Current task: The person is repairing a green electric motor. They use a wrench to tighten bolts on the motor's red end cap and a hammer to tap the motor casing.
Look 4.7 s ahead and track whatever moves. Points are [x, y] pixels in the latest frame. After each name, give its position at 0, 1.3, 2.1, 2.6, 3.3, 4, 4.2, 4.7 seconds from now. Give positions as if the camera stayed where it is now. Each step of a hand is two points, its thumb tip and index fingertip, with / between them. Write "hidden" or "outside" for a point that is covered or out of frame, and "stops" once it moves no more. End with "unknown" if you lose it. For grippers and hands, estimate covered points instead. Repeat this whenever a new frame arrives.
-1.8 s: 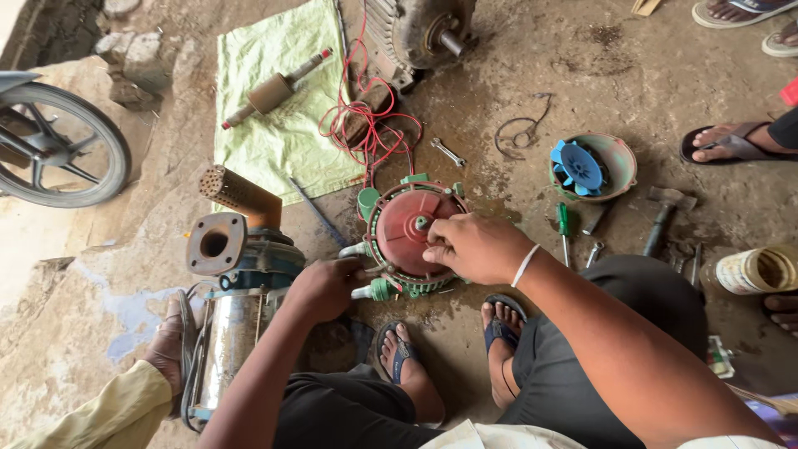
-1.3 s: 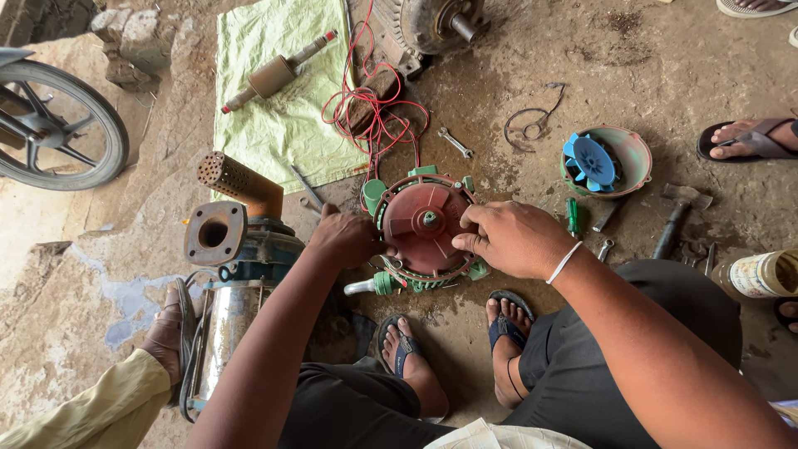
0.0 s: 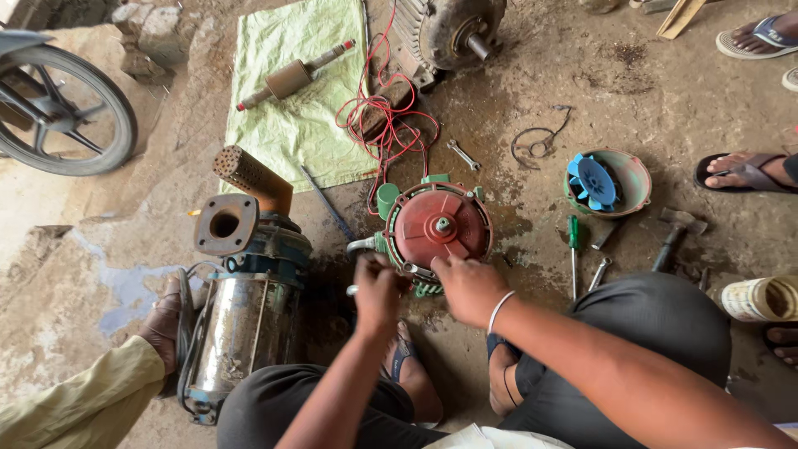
long steel ring spanner: [411, 273] [513, 236] [519, 236] [524, 191] [511, 163] [521, 236] [515, 237] [511, 161]
left hand: [394, 270]/[392, 261] [420, 267]/[411, 259] [424, 268]/[411, 258] [419, 267]/[407, 258] [423, 267]/[410, 264] [420, 270]/[409, 258] [420, 269]/[408, 258] [423, 270]/[416, 254]
right hand: [437, 288]/[443, 269] [494, 198]/[494, 211] [494, 204]/[493, 200] [503, 189]/[503, 185] [487, 149]/[509, 173] [495, 193]/[499, 211] [491, 190]/[497, 209] [487, 193]/[497, 182]

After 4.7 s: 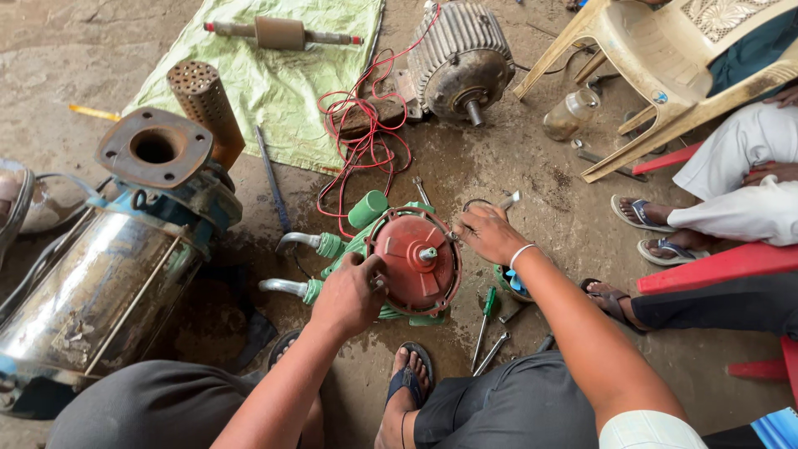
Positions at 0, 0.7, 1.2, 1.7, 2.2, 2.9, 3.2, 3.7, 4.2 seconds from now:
green electric pump motor with red end cap: [399, 262] [406, 278] [393, 283] [379, 281] [390, 264] stops
long steel ring spanner: [484, 217] [496, 225] [487, 221] [492, 247] [496, 273] [473, 280] [465, 279] [482, 232] [486, 271]
left hand: [384, 289]/[381, 270] [397, 283]/[395, 233] [398, 285]/[394, 254] [381, 260]/[387, 244] [386, 285]/[384, 260] [391, 283]/[380, 261] [389, 284]/[381, 269] stops
right hand: [454, 236]/[461, 229] [461, 228]/[475, 217] [457, 230]/[465, 210] [455, 216]/[465, 208] [472, 220]/[471, 240] [459, 228]/[459, 244] [460, 226]/[455, 240] [460, 223]/[465, 218] [466, 227]/[467, 243]

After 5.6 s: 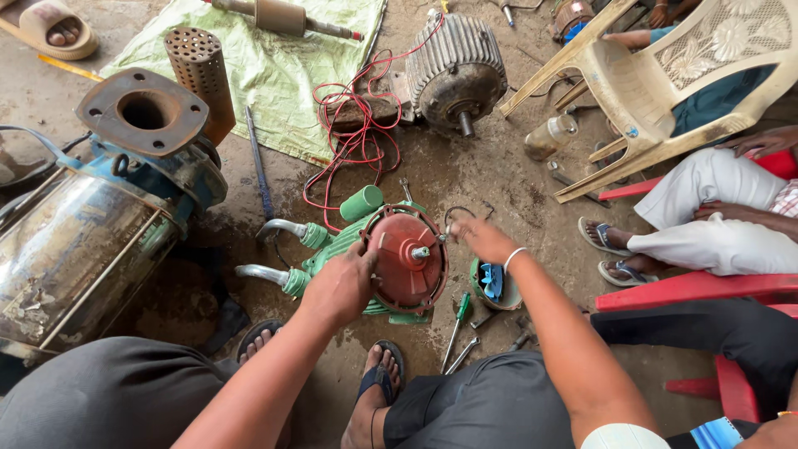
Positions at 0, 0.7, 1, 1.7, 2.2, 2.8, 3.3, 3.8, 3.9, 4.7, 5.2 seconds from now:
green electric pump motor with red end cap: [384, 262] [393, 265] [393, 265] [397, 257] [396, 255] [400, 253] [398, 264] [404, 268] [404, 268] [401, 258] [397, 257]
long steel ring spanner: [474, 237] [466, 287] [501, 218] [464, 293] [461, 296] [451, 195] [400, 186] [386, 213] [401, 213] [555, 213] [551, 203]
left hand: [376, 281]/[373, 263] [348, 227]/[348, 216] [382, 229]/[383, 218] [451, 239]/[447, 230] [451, 238]/[448, 231] [458, 229]/[441, 210] [399, 219]/[393, 216] [343, 177]/[344, 173] [358, 180]/[363, 173] [458, 232]/[452, 229] [435, 236]/[432, 232]
right hand: [449, 230]/[452, 237] [443, 233]/[442, 247] [469, 233]/[469, 227] [460, 251]/[453, 258] [458, 266]/[455, 284] [449, 181]/[442, 176] [400, 180]/[396, 174] [390, 220]/[380, 219] [390, 216]/[384, 214] [555, 218]/[538, 228] [549, 210]/[531, 215]

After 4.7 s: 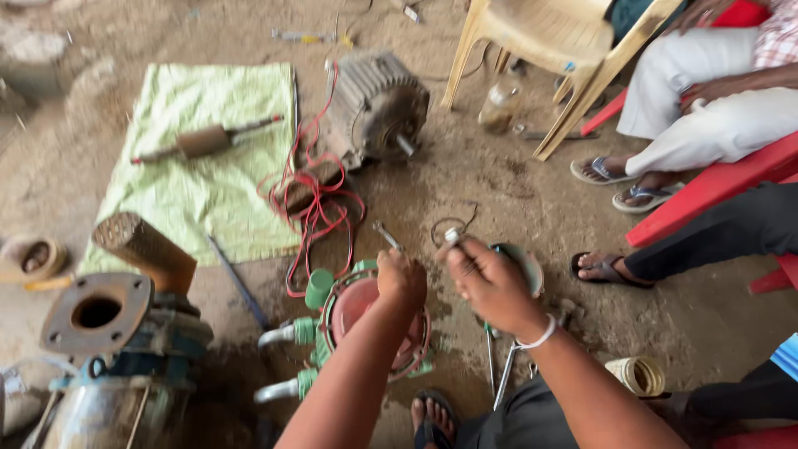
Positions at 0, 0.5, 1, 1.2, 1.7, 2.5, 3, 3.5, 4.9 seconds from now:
green electric pump motor with red end cap: [364, 324] [365, 321] [390, 331] [390, 331] [390, 330] [372, 324] [364, 326] [364, 326] [379, 328]
long steel ring spanner: [454, 242] [459, 224] [476, 239] [459, 270] [435, 335] [477, 281] [360, 224] [413, 269] [452, 319]
left hand: [414, 269]/[411, 267] [401, 278]/[399, 273] [408, 264]/[424, 245] [419, 247]/[422, 257] [422, 278]/[423, 273] [413, 284]/[414, 275] [370, 283]/[347, 263] [369, 238]/[380, 227] [422, 265]/[411, 264]
right hand: [454, 249]/[448, 262] [459, 233]/[447, 243] [525, 253]/[533, 254] [492, 288]/[493, 289] [442, 353]/[436, 360] [495, 276]/[497, 277] [358, 235]/[352, 217] [418, 286]/[401, 280] [460, 326]/[457, 336]

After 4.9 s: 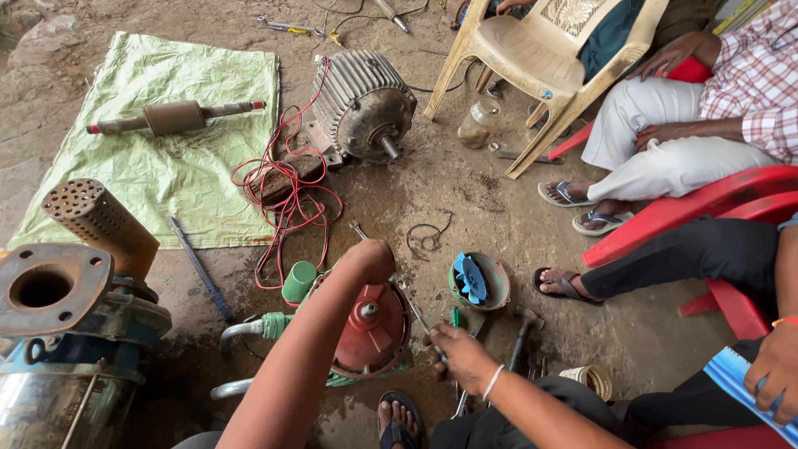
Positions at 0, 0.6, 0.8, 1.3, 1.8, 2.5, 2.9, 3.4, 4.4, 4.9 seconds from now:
green electric pump motor with red end cap: [352, 329] [345, 330] [340, 329] [341, 328] [343, 329] [342, 327] [332, 331] [344, 329] stops
long steel ring spanner: [423, 324] [407, 330] [402, 332] [406, 331] [431, 315] [395, 236] [323, 252] [476, 286] [476, 277] [467, 275]
left hand: [397, 268]/[385, 266] [386, 273]/[384, 270] [386, 274]/[386, 273] [388, 270]/[388, 269] [386, 272]/[387, 266] [373, 277]/[363, 262] [282, 175]/[279, 172] [404, 277]/[391, 277] [391, 281]/[387, 282] [396, 283]/[392, 277]
right hand: [431, 331]/[427, 341] [414, 338]/[405, 350] [406, 339]/[397, 353] [409, 339]/[406, 349] [437, 321]/[441, 332] [388, 216]/[386, 209] [330, 256]/[321, 260] [485, 288]/[470, 294] [482, 284]/[466, 289] [469, 287]/[465, 275]

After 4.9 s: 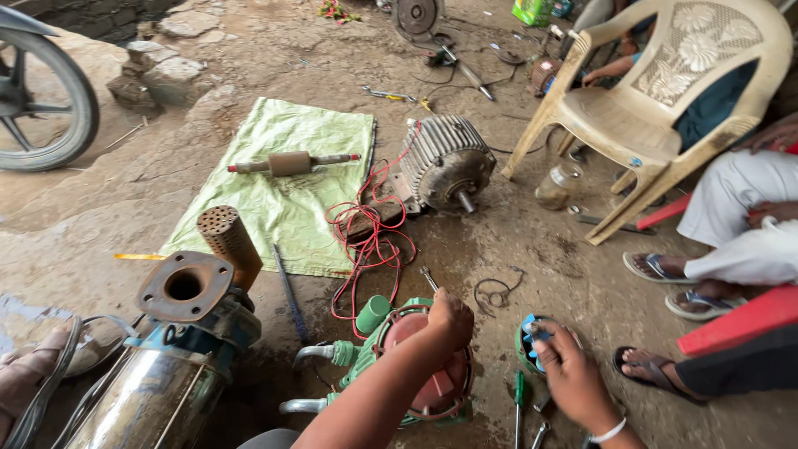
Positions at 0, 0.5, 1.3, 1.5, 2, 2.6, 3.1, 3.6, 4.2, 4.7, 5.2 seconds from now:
green electric pump motor with red end cap: [407, 367] [402, 368] [401, 352] [400, 359] [400, 359] [400, 359] [409, 372] [389, 393] [480, 397] [471, 411] [420, 395]
long steel ring spanner: [536, 333] [532, 363] [525, 417] [523, 433] stops
blue plastic motor fan: [531, 339] [531, 339] [531, 339] [531, 339] [531, 339] [541, 337] [557, 352] stops
left hand: [461, 330]/[457, 324] [453, 328]/[449, 325] [463, 317]/[461, 315] [472, 310]/[470, 307] [499, 342]/[507, 322] [424, 259]/[427, 252] [249, 409]/[250, 360] outside/[299, 448] [408, 408]/[403, 405] [436, 396]/[425, 383] [443, 287]/[440, 260]
right hand: [539, 343]/[535, 332] [512, 383]/[519, 369] [513, 361]/[518, 350] [508, 353]/[523, 347] [491, 357]/[489, 359] [543, 345]/[535, 349] [383, 380]/[397, 342] [375, 412]/[372, 369] [532, 376]/[544, 362] [539, 395]/[538, 397] [466, 420]/[486, 448]

